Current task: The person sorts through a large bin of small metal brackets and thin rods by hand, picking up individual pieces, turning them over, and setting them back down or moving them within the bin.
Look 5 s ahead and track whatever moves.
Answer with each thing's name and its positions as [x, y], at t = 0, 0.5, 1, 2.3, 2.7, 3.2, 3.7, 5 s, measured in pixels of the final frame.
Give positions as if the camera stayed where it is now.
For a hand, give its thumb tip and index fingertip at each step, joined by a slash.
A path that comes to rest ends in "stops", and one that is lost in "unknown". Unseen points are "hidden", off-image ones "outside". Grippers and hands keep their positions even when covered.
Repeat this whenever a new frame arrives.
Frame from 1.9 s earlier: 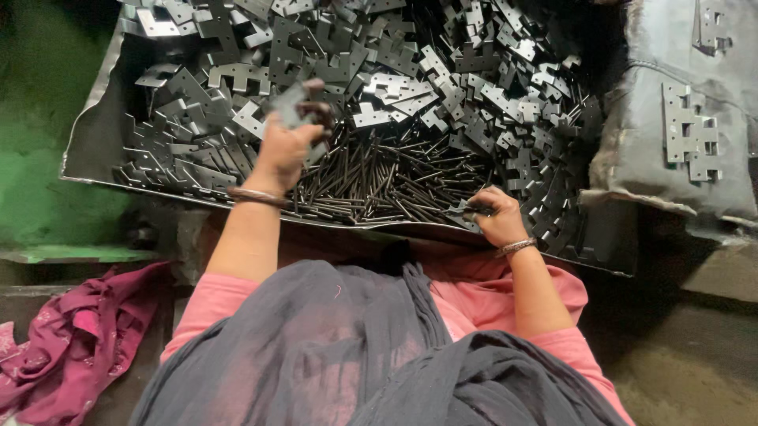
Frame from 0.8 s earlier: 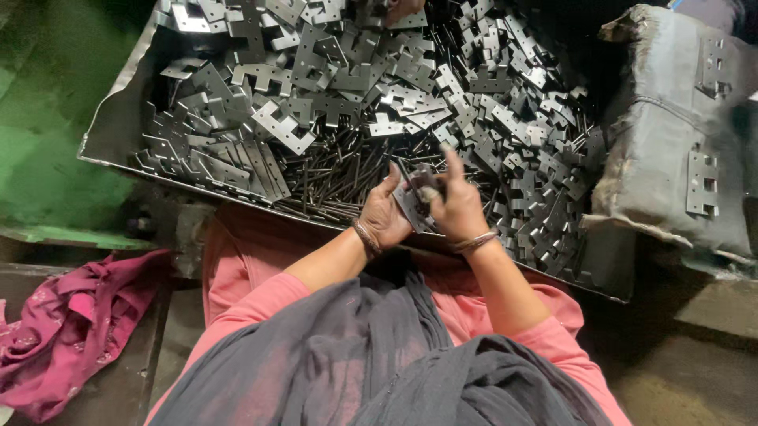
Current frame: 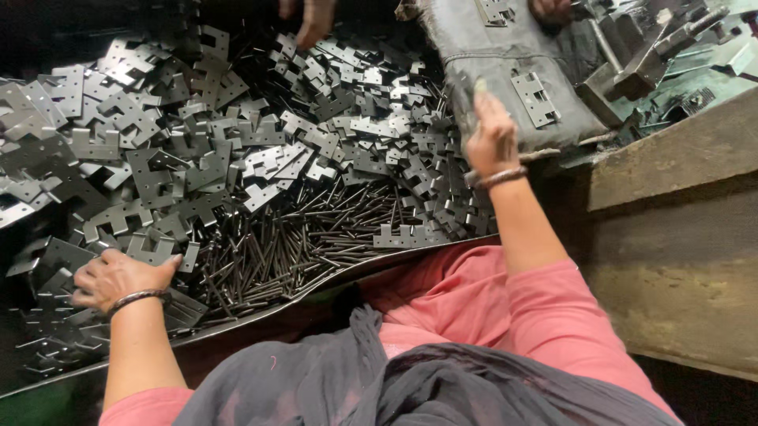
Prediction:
large steel hinge leaf: [464, 109] [500, 99] [500, 99] [500, 99] [500, 99] hidden hidden hidden
small steel hinge leaf: [464, 109] [504, 98] [504, 98] [504, 98] [504, 98] hidden hidden hidden
large steel hinge leaf: hidden [208, 241] [116, 258] [293, 256] [347, 201] [495, 85] [492, 98] [542, 86]
small steel hinge leaf: hidden hidden [434, 144] [300, 254] [351, 198] [498, 85] [499, 98] [546, 84]
large steel hinge leaf: hidden hidden hidden hidden hidden [180, 296] [241, 239] [238, 232]
small steel hinge leaf: [400, 237] [400, 237] [400, 237] [400, 237] [400, 237] [400, 237] [400, 237] [391, 216]
left hand: [178, 261]/[105, 260] [212, 241]/[197, 230] [98, 263]/[97, 238] [270, 224]/[298, 223] [166, 271]/[136, 252] [163, 292]/[160, 270] [245, 252]/[228, 227] [284, 229]/[272, 224]
right hand: [485, 117]/[479, 84] [413, 173]/[408, 154] [416, 188]/[429, 149] [309, 262]/[285, 241] [366, 216]/[351, 192] [491, 121]/[500, 92] [503, 100]/[501, 86] [405, 231]/[392, 209]

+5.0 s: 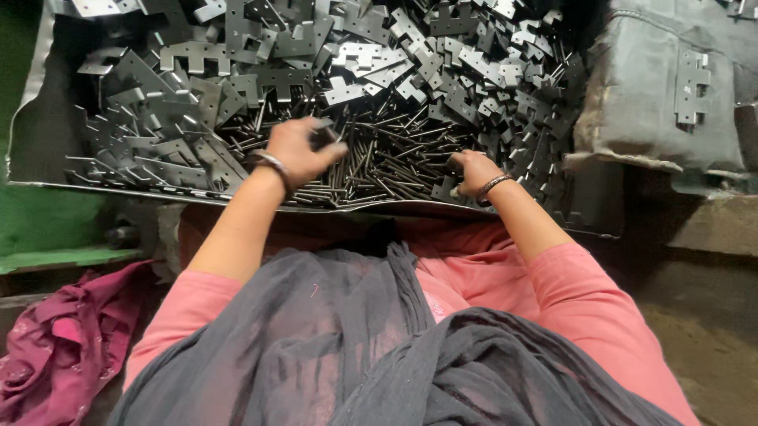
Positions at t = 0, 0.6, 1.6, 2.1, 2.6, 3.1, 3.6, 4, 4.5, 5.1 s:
large steel hinge leaf: [322, 134] [341, 154] [350, 169] [715, 70] [699, 35] [699, 35] [699, 35] [699, 35] [699, 35] hidden
small steel hinge leaf: [456, 175] [457, 186] [357, 175] [718, 71] [705, 34] [705, 34] [705, 34] [705, 34] [705, 34] hidden
large steel hinge leaf: hidden hidden [301, 148] [335, 141] [291, 160] [231, 185] [287, 84] [312, 136] [317, 116] [337, 146]
small steel hinge leaf: hidden hidden hidden hidden hidden [355, 113] [400, 69] [404, 138] [419, 136] [347, 144]
left hand: [345, 149]/[333, 139] [345, 161]/[337, 154] [331, 134]/[358, 138] [334, 162]/[312, 137] [313, 149]/[316, 137] [241, 179]/[232, 161] [278, 101]/[282, 84] [304, 141]/[298, 130] [322, 117]/[320, 118] [302, 110]/[350, 118]
right hand: [455, 195]/[451, 167] [459, 201]/[451, 188] [367, 187]/[350, 147] [688, 76]/[734, 34] [547, 63]/[552, 34] [357, 132]/[346, 110] [411, 50]/[405, 39] [409, 131]/[408, 119] [426, 118]/[421, 113] [351, 151]/[345, 107]

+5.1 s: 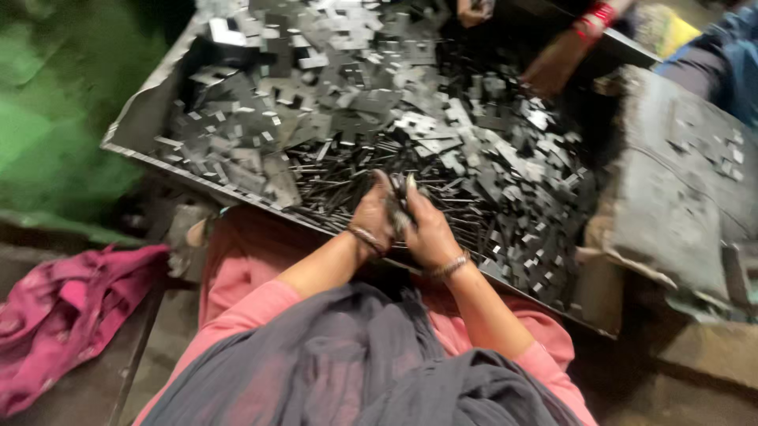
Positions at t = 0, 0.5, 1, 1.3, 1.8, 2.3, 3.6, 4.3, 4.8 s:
large steel hinge leaf: [394, 207] [486, 216] [713, 189] [699, 215] [714, 227] hidden hidden hidden hidden
small steel hinge leaf: [400, 207] [491, 215] [713, 191] [701, 216] [719, 228] hidden hidden hidden hidden
large steel hinge leaf: hidden hidden [340, 191] [374, 190] [361, 157] [403, 153] [456, 219] [746, 194] [721, 206]
small steel hinge leaf: hidden hidden hidden hidden [494, 156] [474, 196] [473, 203] [751, 195] [726, 207]
large steel hinge leaf: hidden hidden hidden hidden hidden hidden hidden [363, 147] [389, 163]
left hand: [376, 171]/[412, 187] [302, 159]/[298, 158] [327, 192]/[339, 176] [362, 178]/[373, 172] [333, 149]/[329, 146] [358, 122]/[377, 127] [446, 183]/[466, 189] [370, 148]/[357, 122] [381, 154]/[378, 146]
right hand: [407, 215]/[413, 178] [497, 227]/[487, 199] [699, 209]/[739, 178] [650, 177]/[689, 154] [481, 165]/[495, 148] [488, 215]/[478, 191] [479, 218]/[491, 184] [717, 222]/outside [463, 166]/[474, 123]

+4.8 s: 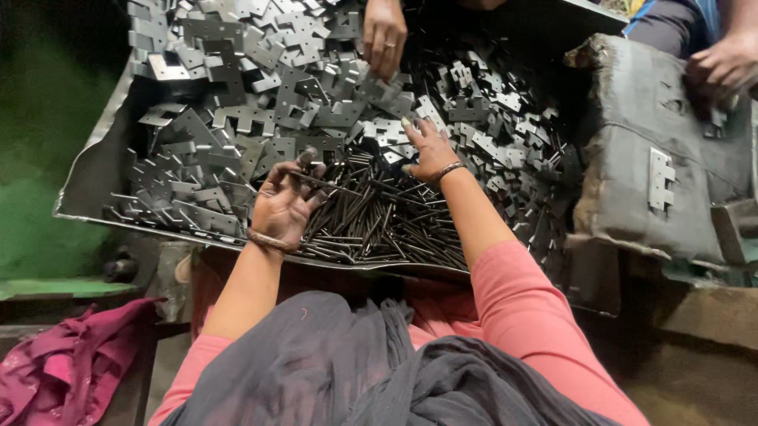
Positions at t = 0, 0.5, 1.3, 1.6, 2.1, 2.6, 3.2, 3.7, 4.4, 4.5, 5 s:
large steel hinge leaf: [314, 181] [311, 166] [307, 166] [267, 162] [328, 218] [364, 208] [683, 137] [677, 158] [668, 186] stops
small steel hinge leaf: hidden [390, 147] [390, 202] [401, 206] [339, 209] [367, 207] [686, 138] [680, 159] [673, 186] stops
large steel hinge leaf: hidden hidden hidden hidden hidden hidden [279, 201] [265, 183] [323, 180] [327, 176] [300, 170]
small steel hinge leaf: hidden hidden hidden hidden hidden hidden hidden hidden [413, 166] [415, 176] [467, 164]
left hand: [303, 174]/[301, 165] [319, 173]/[311, 169] [315, 159]/[307, 161] [256, 140]/[271, 135] [316, 185]/[359, 190] [333, 217]/[321, 182] [268, 200]/[279, 189] [218, 169]/[240, 161] [335, 181]/[332, 177] [339, 177]/[335, 174] [336, 152]/[332, 154]
right hand: [405, 167]/[409, 123] [414, 157]/[410, 148] [414, 206]/[410, 193] [417, 213]/[410, 196] [360, 223]/[338, 204] [391, 221]/[381, 188] [668, 165]/[701, 134] [666, 154]/[671, 142] [417, 178]/[412, 154] [419, 179]/[418, 170] [492, 142]/[490, 140]

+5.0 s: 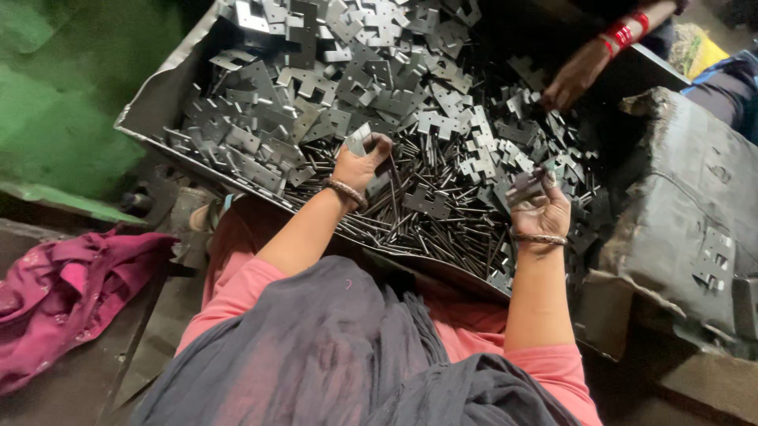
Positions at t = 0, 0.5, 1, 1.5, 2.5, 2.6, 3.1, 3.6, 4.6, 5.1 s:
large steel hinge leaf: [368, 157] [390, 209] [591, 200] [728, 229] [700, 241] [700, 241] [700, 241] hidden hidden hidden
small steel hinge leaf: [525, 189] [396, 211] [595, 201] [732, 230] [705, 243] [705, 243] [705, 243] hidden hidden hidden
large steel hinge leaf: hidden hidden hidden [315, 175] [395, 122] [398, 167] [408, 174] [470, 198] hidden hidden
small steel hinge leaf: hidden hidden hidden hidden [454, 217] [466, 217] [521, 208] [475, 203] hidden hidden
small steel hinge leaf: hidden hidden hidden hidden hidden hidden hidden hidden [514, 152] [513, 172]
left hand: [397, 147]/[392, 148] [377, 160]/[407, 180] [311, 170]/[322, 145] [313, 180]/[323, 163] [399, 136]/[411, 118] [389, 166]/[392, 159] [424, 150]/[432, 150] [444, 213]/[442, 195] [386, 208]/[407, 194] [414, 138]/[424, 104]
right hand: [547, 174]/[545, 171] [405, 225]/[404, 185] [588, 226]/[589, 202] [695, 240]/[703, 221] [453, 225]/[456, 206] [462, 226]/[464, 212] [529, 206]/[538, 186] [484, 215]/[487, 191] [480, 172]/[505, 156] [491, 196]/[499, 184]

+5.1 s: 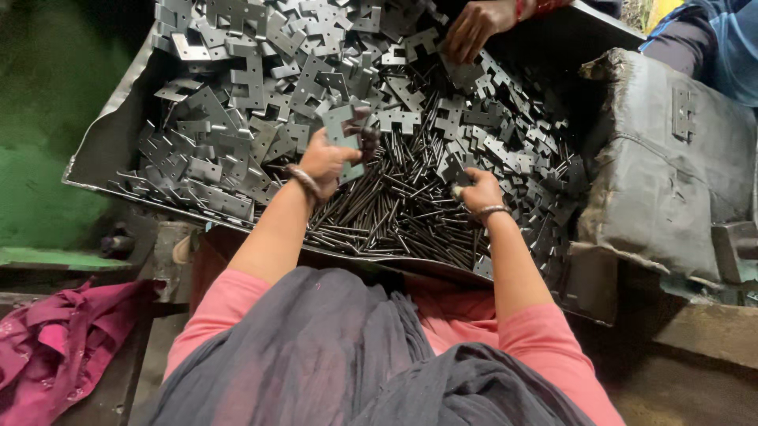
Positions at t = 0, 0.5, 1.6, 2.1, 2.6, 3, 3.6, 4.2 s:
large steel hinge leaf: [343, 142] [354, 157] [394, 210] [755, 180] [738, 196] [738, 196] [738, 196] hidden
small steel hinge leaf: [457, 172] [440, 206] [399, 218] outside [743, 196] [743, 196] [743, 196] hidden
large steel hinge leaf: hidden hidden hidden [259, 179] [327, 191] [311, 142] [377, 185] [360, 190]
small steel hinge leaf: hidden hidden hidden hidden hidden [456, 171] [458, 179] [448, 184]
left hand: [364, 151]/[368, 116] [385, 165]/[380, 154] [416, 194]/[397, 179] [260, 171]/[249, 144] [325, 189]/[339, 185] [262, 113]/[292, 101] [367, 202]/[373, 180] [373, 182]/[382, 171]
right hand: [457, 190]/[463, 176] [466, 218]/[466, 200] [398, 230]/[398, 208] [645, 204]/[675, 181] [513, 192]/[518, 167] [468, 186]/[468, 177] [476, 181]/[479, 173] [448, 196]/[461, 158]

